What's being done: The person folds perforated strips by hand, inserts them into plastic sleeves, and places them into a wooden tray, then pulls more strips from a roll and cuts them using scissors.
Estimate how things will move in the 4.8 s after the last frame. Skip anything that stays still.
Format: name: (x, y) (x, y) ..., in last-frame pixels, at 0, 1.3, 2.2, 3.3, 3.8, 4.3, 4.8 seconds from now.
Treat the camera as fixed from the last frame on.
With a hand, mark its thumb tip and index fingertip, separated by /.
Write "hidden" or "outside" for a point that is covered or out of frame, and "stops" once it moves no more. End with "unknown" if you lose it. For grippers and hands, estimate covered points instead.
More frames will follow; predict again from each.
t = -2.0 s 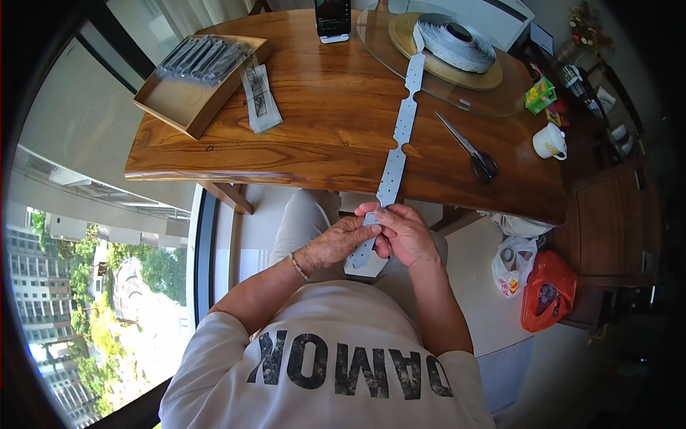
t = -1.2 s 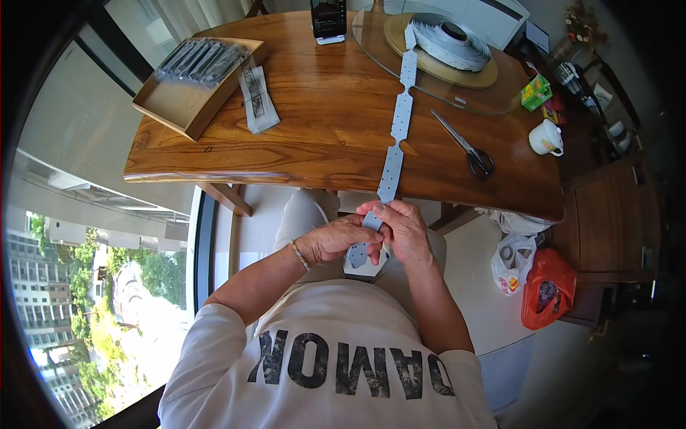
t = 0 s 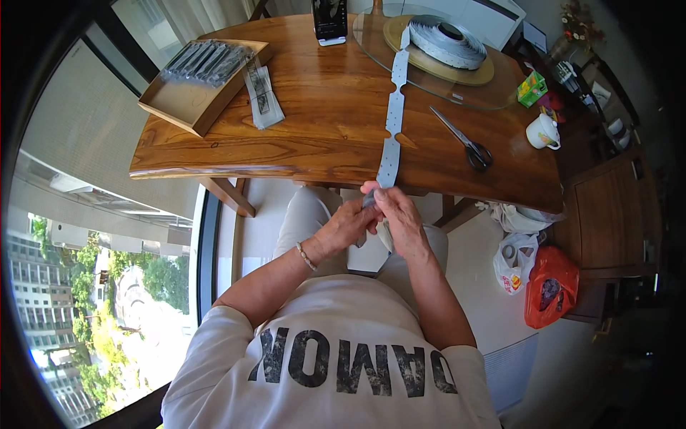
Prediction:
long pale blue perforated strip: (393, 131) (369, 141) (364, 140) (374, 142) (370, 143) (368, 123) (395, 108)
folded bundle of perforated strip: (367, 210) (370, 226) (366, 227) (375, 223) (367, 226) (356, 187) (347, 172)
left hand: (379, 204)/(380, 219) (377, 182)/(383, 199) (379, 174)/(382, 193) (378, 186)/(389, 191) (370, 213)/(376, 204) (357, 191)/(360, 157) (351, 164)/(343, 134)
right hand: (381, 189)/(367, 191) (371, 232)/(361, 235) (360, 237)/(360, 242) (374, 232)/(362, 239) (363, 231)/(351, 237) (385, 149)/(363, 157) (387, 135)/(376, 126)

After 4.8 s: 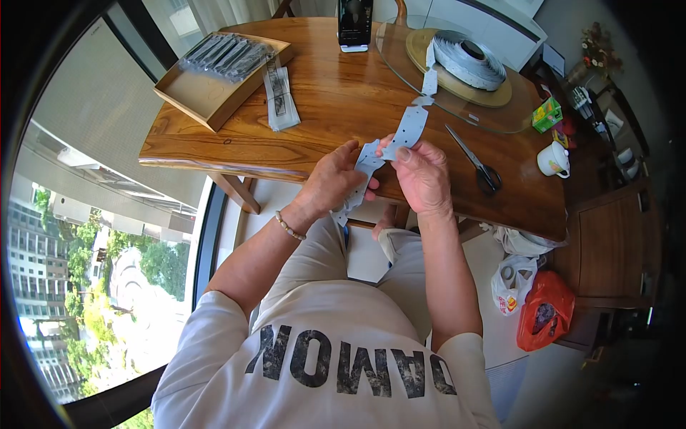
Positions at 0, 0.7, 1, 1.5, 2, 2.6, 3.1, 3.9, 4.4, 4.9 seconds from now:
long pale blue perforated strip: (412, 124) (404, 130) (396, 129) (379, 142) (371, 156) (373, 155) (374, 158) (382, 128) stops
folded bundle of perforated strip: (358, 184) (368, 195) (367, 198) (354, 208) (344, 223) (340, 228) (341, 230) (343, 243) (322, 182) (340, 161)
black-handled scissors: (478, 164) (478, 164) (478, 165) (475, 178) (412, 253) (387, 236) (387, 240) (467, 159) (461, 152) (460, 154)
left hand: (363, 177)/(357, 146) (369, 196)/(382, 180) (369, 201)/(381, 188) (359, 208)/(371, 196) (351, 220)/(363, 208) (348, 226)/(362, 213) (347, 228)/(362, 221) (345, 251)/(368, 217) (321, 185)/(327, 148) (341, 152)/(353, 145)
right hand: (402, 153)/(392, 143) (444, 163)/(443, 149) (496, 182)/(499, 174) (486, 196)/(491, 189) (418, 276)/(417, 263) (394, 253)/(386, 248) (393, 250)/(387, 249) (475, 170)/(487, 166) (470, 159)/(480, 152) (369, 206)/(360, 204)

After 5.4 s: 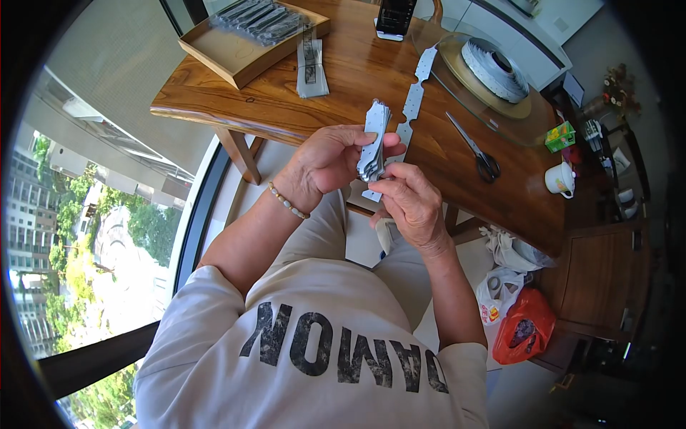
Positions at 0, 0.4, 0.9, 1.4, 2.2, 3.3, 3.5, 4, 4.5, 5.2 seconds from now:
folded bundle of perforated strip: (373, 142) (372, 143) (376, 151) (382, 151) (386, 151) (389, 154) (393, 155) (393, 158) (395, 159) (380, 192)
left hand: (372, 133)/(389, 131) (369, 135)/(390, 134) (374, 140)/(394, 146) (378, 141)/(399, 145) (384, 145)/(400, 147) (393, 154)/(402, 137) (395, 161)/(398, 129) (393, 161)/(397, 131) (393, 160)/(400, 139) (391, 191)/(409, 183)
right hand: (388, 191)/(374, 184) (390, 193)/(377, 189) (387, 194)/(383, 188) (382, 183)/(394, 178) (383, 188)/(396, 183) (407, 187)/(385, 186) (393, 184)/(371, 191) (388, 185)/(367, 194) (384, 187)/(366, 194) (406, 193)/(409, 184)

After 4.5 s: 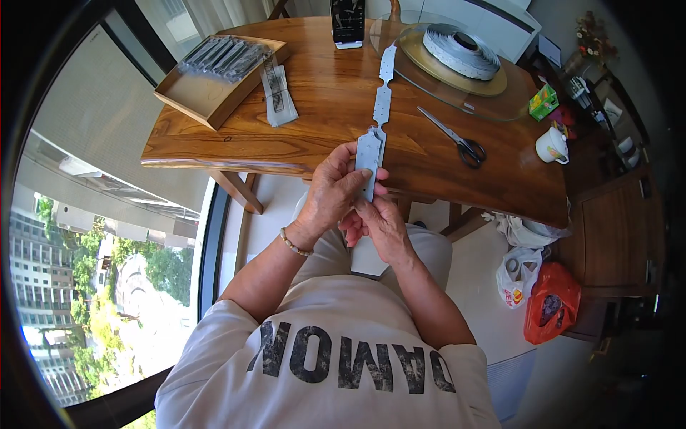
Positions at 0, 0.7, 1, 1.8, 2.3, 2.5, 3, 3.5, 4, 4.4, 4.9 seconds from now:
folded bundle of perforated strip: (367, 168) (353, 205) (353, 214) (347, 244) (364, 230) (359, 223) (356, 218) (373, 192) (362, 185) (337, 130) (386, 128)
left hand: (364, 171)/(368, 148) (363, 202)/(383, 190) (373, 214)/(392, 187) (360, 240)/(387, 204) (353, 237)/(372, 223) (352, 219)/(355, 217) (347, 211)/(331, 221) (346, 184)/(362, 173) (333, 176)/(345, 169) (257, 94)/(258, 88) (251, 60)/(243, 62)
right hand: (361, 198)/(347, 208) (380, 201)/(379, 192) (373, 214)/(381, 207) (367, 247)/(372, 245) (376, 236)/(383, 237) (379, 231)/(384, 231) (380, 230)/(362, 219) (392, 210)/(379, 191) (380, 204)/(364, 185) (347, 146)/(338, 128) (394, 145)/(385, 126)

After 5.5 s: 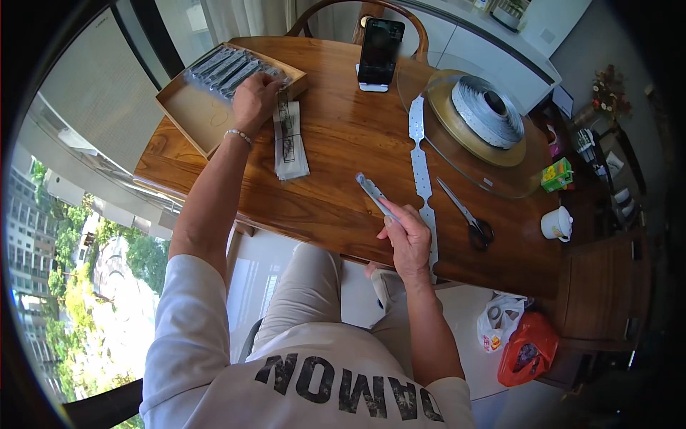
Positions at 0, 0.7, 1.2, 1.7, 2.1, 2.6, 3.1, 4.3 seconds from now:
folded bundle of perforated strip: (377, 197) (377, 198) (390, 195) (409, 195) (396, 195) stops
clear printed plastic sleeve: (284, 112) (283, 113) (276, 82) (362, 182) (358, 186) (365, 189) (350, 213) (359, 177)
left hand: (277, 83)/(272, 85) (275, 81)/(268, 80) (265, 47)/(272, 53) (351, 143)/(347, 145) (348, 157)/(337, 140) (354, 229)/(360, 204) (349, 264)/(351, 250) (360, 204)/(354, 199)
right hand: (389, 219)/(383, 199) (389, 220)/(383, 200) (396, 218)/(391, 197) (410, 215)/(410, 193) (401, 216)/(398, 195) (402, 214)/(400, 194) (402, 218)/(400, 196) (395, 215)/(393, 196)

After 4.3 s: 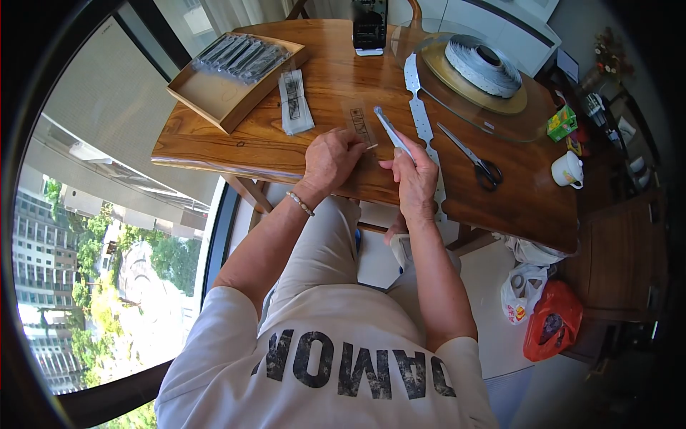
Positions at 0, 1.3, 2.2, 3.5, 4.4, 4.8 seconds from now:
folded bundle of perforated strip: (393, 133) (382, 133) (370, 140) (396, 149) (387, 148) (394, 150)
clear printed plastic sleeve: (360, 124) (352, 132) (354, 137) (359, 142) (368, 142) (369, 146)
left hand: (362, 145)/(357, 143) (364, 157)/(361, 156) (368, 154)/(361, 157) (379, 174)/(375, 172) stops
right hand: (396, 151)/(392, 134) (387, 150)/(383, 131) (380, 158)/(374, 138) (399, 168)/(395, 147) stops

